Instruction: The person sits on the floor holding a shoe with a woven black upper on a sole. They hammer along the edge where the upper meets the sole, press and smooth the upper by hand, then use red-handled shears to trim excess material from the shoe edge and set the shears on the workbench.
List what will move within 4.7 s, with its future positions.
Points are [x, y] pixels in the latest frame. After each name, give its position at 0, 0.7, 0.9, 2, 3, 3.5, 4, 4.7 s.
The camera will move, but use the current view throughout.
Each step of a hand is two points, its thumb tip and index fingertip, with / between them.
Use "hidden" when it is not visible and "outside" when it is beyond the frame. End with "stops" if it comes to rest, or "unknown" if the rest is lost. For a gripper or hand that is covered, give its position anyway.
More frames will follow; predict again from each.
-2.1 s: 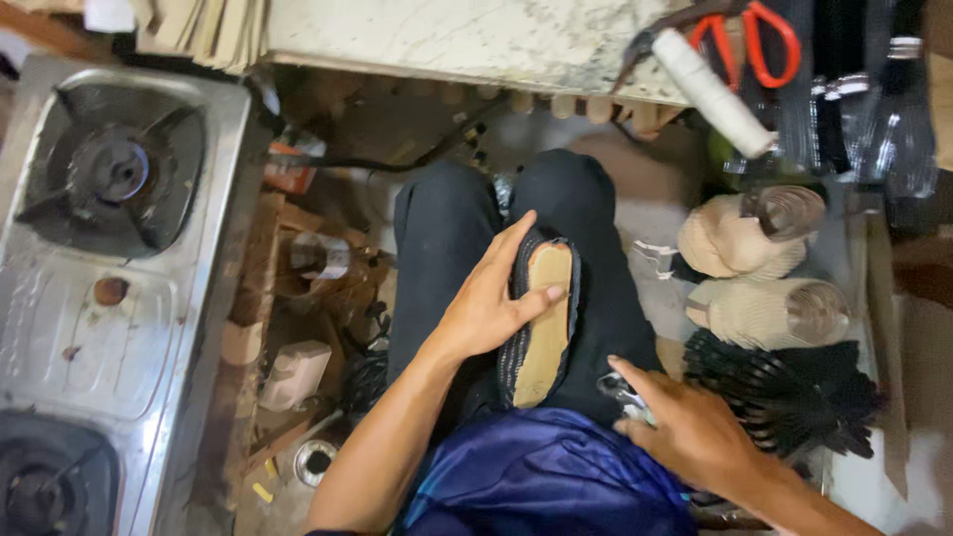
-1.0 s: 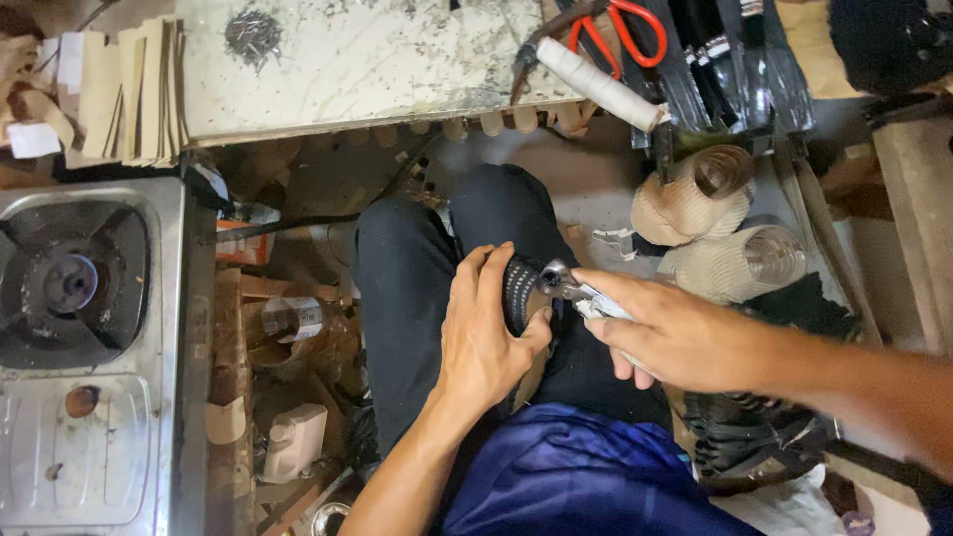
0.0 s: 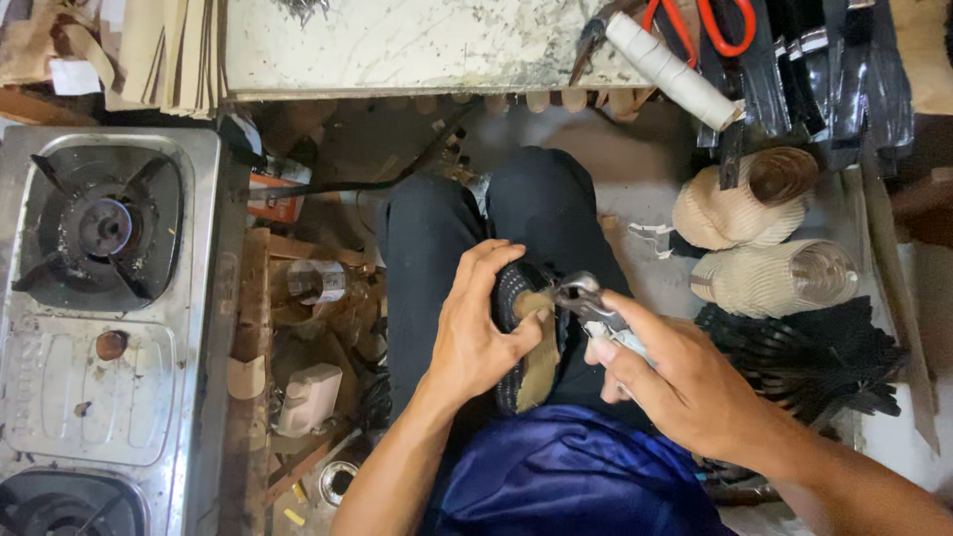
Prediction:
black woven shoe on a last: [526, 331] [526, 327] [525, 337] [381, 226] [400, 223] [476, 223] [478, 221] [488, 224]
pincers with white-wrapped handles: [603, 320] [608, 362] [641, 355] [641, 310] [555, 295] [503, 288] [516, 299] [508, 293]
left hand: [536, 316]/[515, 250] [531, 325]/[508, 252] [541, 391]/[488, 270] [378, 306]/[393, 242] [374, 286]/[349, 235] [441, 275]/[438, 237] [446, 276]/[440, 237] [461, 289]/[459, 247]
right hand: [607, 351]/[588, 297] [569, 358]/[577, 336] [616, 366]/[620, 338] [617, 323]/[619, 298] [547, 317]/[538, 295] [506, 303]/[496, 290] [518, 322]/[494, 285] [528, 317]/[503, 270]

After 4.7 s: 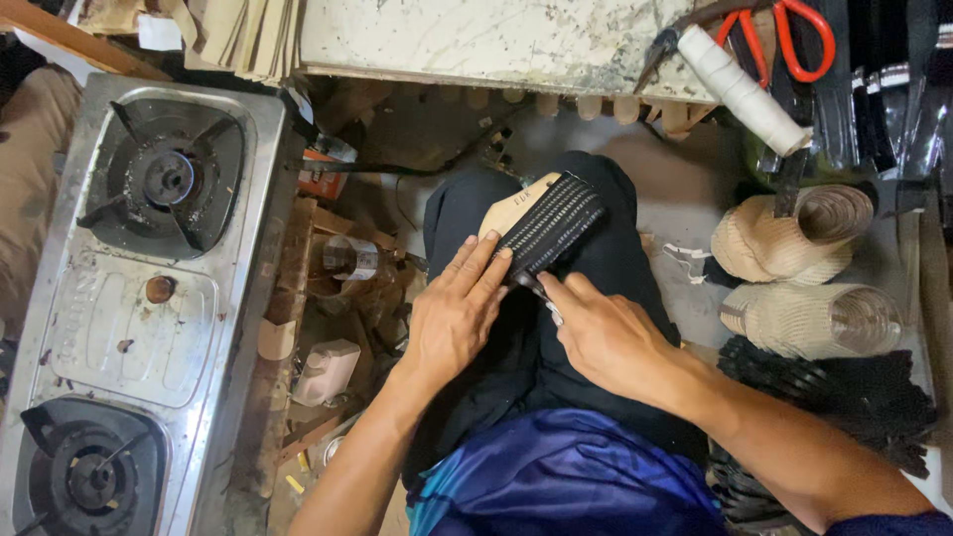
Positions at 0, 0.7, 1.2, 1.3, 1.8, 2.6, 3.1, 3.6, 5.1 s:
black woven shoe on a last: [539, 231] [544, 222] [550, 221] [554, 221] [557, 217] [530, 231] [520, 228] [541, 218] [532, 239]
pincers with white-wrapped handles: [548, 302] [581, 269] [595, 287] [598, 277] [607, 252] [609, 266] [545, 278] [545, 323] [535, 334]
left hand: [502, 292]/[507, 250] [535, 258]/[545, 211] [541, 255]/[550, 205] [544, 258]/[553, 209] [547, 244]/[547, 202] [501, 294]/[506, 217] [488, 290]/[486, 218] [530, 254]/[521, 194] [485, 309]/[497, 262]
right hand: [565, 329]/[546, 278] [594, 292]/[583, 248] [587, 293]/[575, 289] [595, 282]/[581, 269] [617, 272]/[615, 227] [598, 276]/[602, 255] [547, 294]/[567, 293] [543, 335]/[551, 330] [535, 346]/[517, 331]

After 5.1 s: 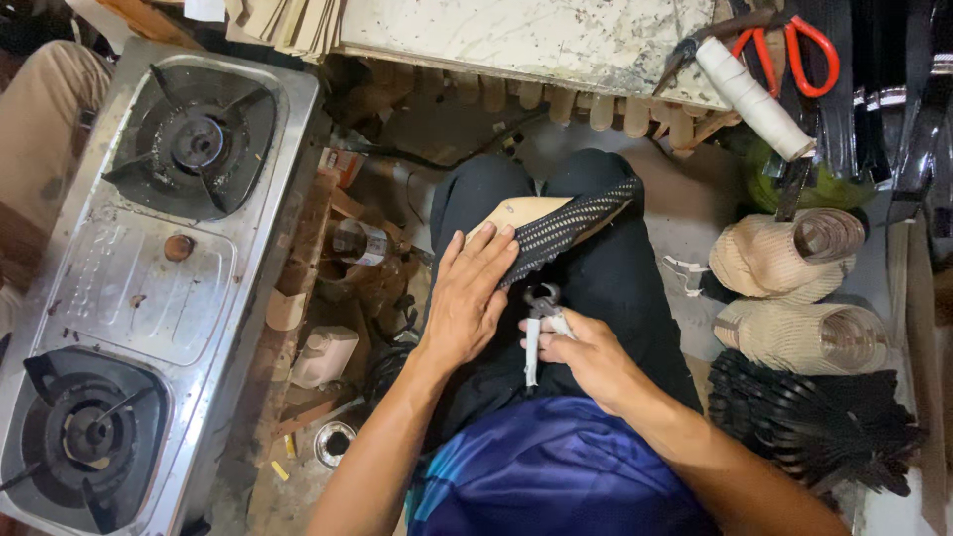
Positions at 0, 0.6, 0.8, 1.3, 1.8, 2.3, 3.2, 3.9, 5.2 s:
black woven shoe on a last: [548, 228] [547, 227] [545, 224] [548, 226] [534, 225] [540, 214] [555, 229] [563, 224] [563, 211]
pincers with white-wrapped handles: [542, 323] [541, 307] [556, 308] [532, 322] [611, 217] [556, 33] [563, 306] [565, 296] [608, 255]
left hand: [498, 293]/[514, 247] [490, 286]/[508, 240] [486, 274]/[503, 228] [494, 288]/[508, 240] [486, 281]/[504, 232] [501, 276]/[507, 230] [511, 301]/[522, 254] [529, 266]/[536, 223] [523, 238]/[531, 195]
right hand: [542, 333]/[524, 320] [535, 321]/[529, 291] [551, 329]/[543, 325] [525, 328]/[514, 328] [615, 241]/[601, 203] [563, 55]/[565, 38] [566, 326]/[561, 283] [570, 303]/[552, 289] [592, 252]/[601, 242]

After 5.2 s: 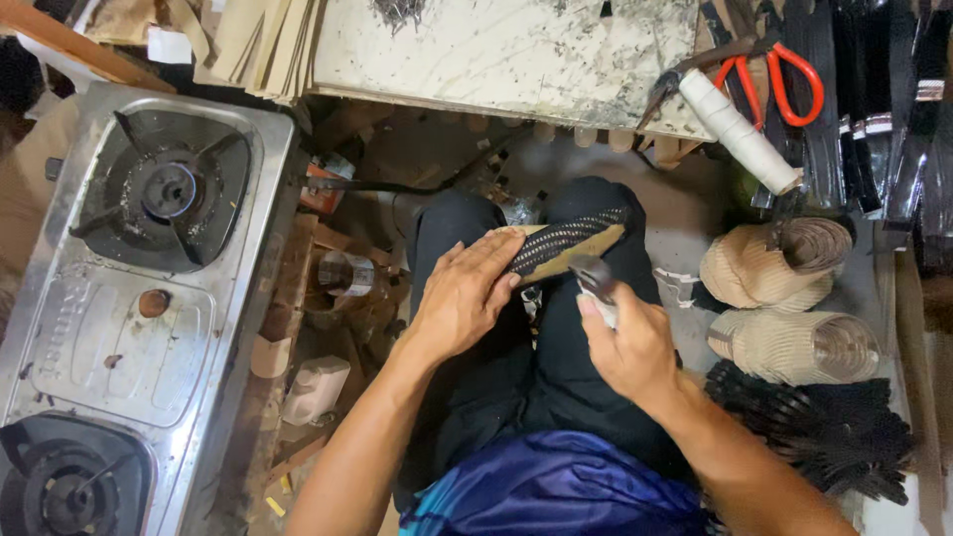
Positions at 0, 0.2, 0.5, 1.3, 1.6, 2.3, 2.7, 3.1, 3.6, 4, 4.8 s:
black woven shoe on a last: [551, 249] [541, 249] [532, 243] [537, 348] [555, 348] [556, 347] [565, 353] [560, 351] [566, 358] [573, 368] [553, 364]
pincers with white-wrapped handles: [599, 295] [580, 278] [576, 274] [595, 333] [604, 333] [593, 333] [608, 324] [602, 330] [608, 330] [618, 345] [585, 371]
left hand: [511, 278]/[517, 233] [493, 294]/[495, 238] [470, 287]/[468, 242] [539, 329]/[526, 250] [558, 319]/[543, 235] [564, 304]/[566, 245] [576, 311]/[577, 248] [572, 303]/[576, 248] [576, 316]/[584, 263] [578, 323]/[585, 274] [540, 317]/[550, 282]
right hand: [582, 293]/[591, 281] [577, 290]/[588, 291] [572, 293]/[583, 288] [590, 347]/[573, 337] [611, 352]/[592, 312] [598, 357]/[596, 297] [627, 354]/[615, 291] [600, 347]/[602, 294] [617, 355]/[616, 294] [620, 373]/[610, 316] [590, 390]/[586, 342]

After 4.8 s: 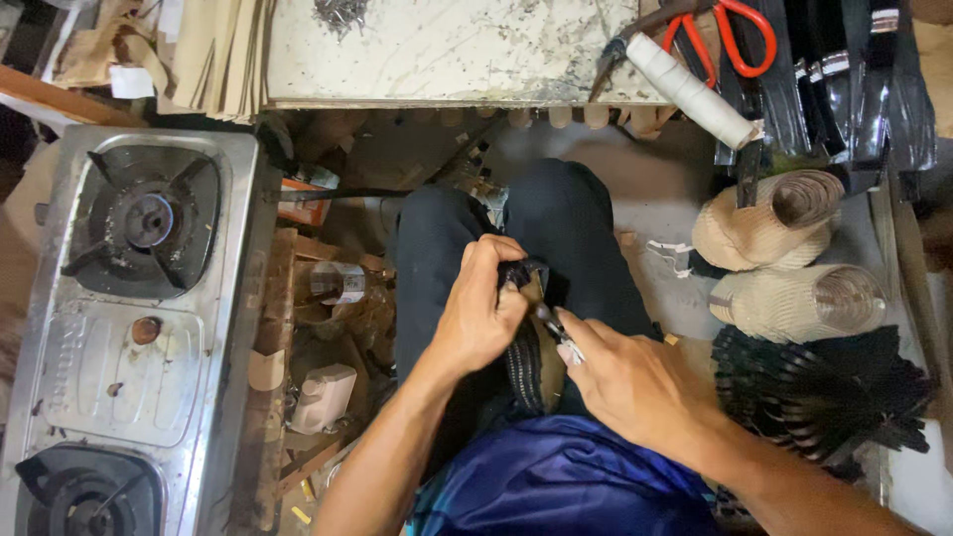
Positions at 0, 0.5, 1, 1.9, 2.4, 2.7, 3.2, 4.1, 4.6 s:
black woven shoe on a last: [529, 339] [524, 338] [519, 330] [460, 271] [470, 274] [467, 279] [523, 250] [511, 238] [513, 241]
pincers with white-wrapped handles: [563, 342] [580, 337] [545, 307] [507, 297] [496, 324] [491, 338] [561, 359] stops
hammer with white-wrapped handle: [677, 83] [677, 83] [677, 83] [677, 83] [677, 83] [677, 83] [677, 83] [641, 62] [560, 276]
left hand: [511, 294]/[517, 258] [481, 244]/[505, 249] [474, 238]/[497, 244] [446, 291]/[440, 254] [449, 309]/[445, 272] [426, 310]/[431, 274] [473, 310]/[451, 249] [465, 289]/[450, 242] [470, 294]/[447, 241]
right hand: [569, 361]/[561, 314] [554, 333]/[554, 310] [547, 321]/[567, 323] [526, 327]/[500, 266] [513, 352]/[496, 294] [501, 356]/[478, 305] [558, 372]/[543, 330] [652, 77]/[662, 46] [560, 318]/[560, 293]

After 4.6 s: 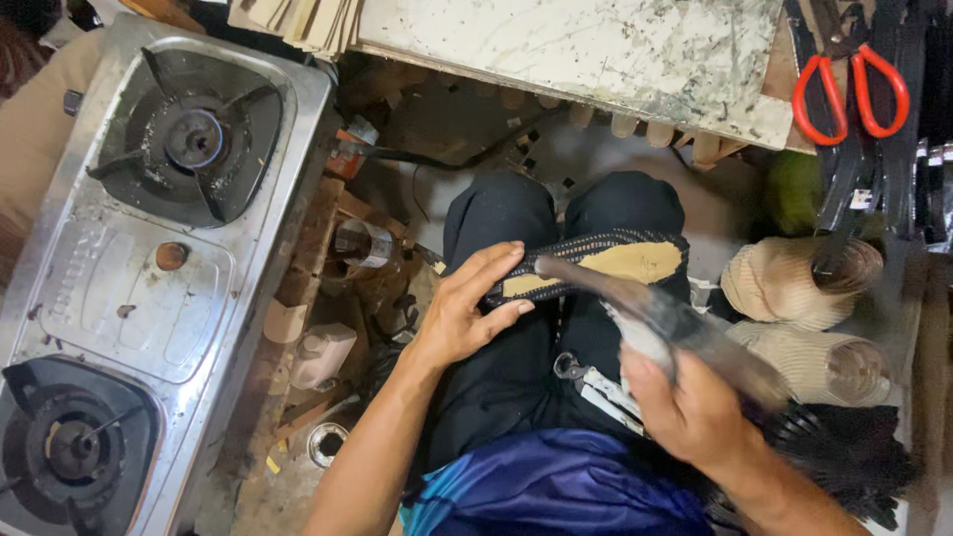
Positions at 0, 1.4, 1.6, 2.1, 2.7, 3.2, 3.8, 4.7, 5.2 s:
black woven shoe on a last: [588, 266] [585, 264] [584, 264] [580, 258] [582, 250] [592, 261] [605, 277] [568, 257] [513, 261]
hammer with white-wrapped handle: [655, 325] [564, 385] [599, 387] [638, 473] [610, 336] [755, 328] [760, 334] outside [693, 424]
left hand: [528, 308]/[520, 250] [524, 305]/[495, 227] [524, 306]/[503, 234] [531, 306]/[502, 234] [525, 289]/[499, 229] [542, 306]/[547, 231] [549, 288]/[563, 239] [523, 268]/[599, 285] [473, 256]/[551, 277]
right hand: [630, 361]/[632, 333] [566, 370]/[553, 312] [587, 390]/[590, 339] [584, 415]/[591, 376] [589, 352]/[594, 320] [696, 362]/[688, 347] [691, 340]/[692, 323] [845, 431]/[859, 410] [645, 435]/[655, 415]

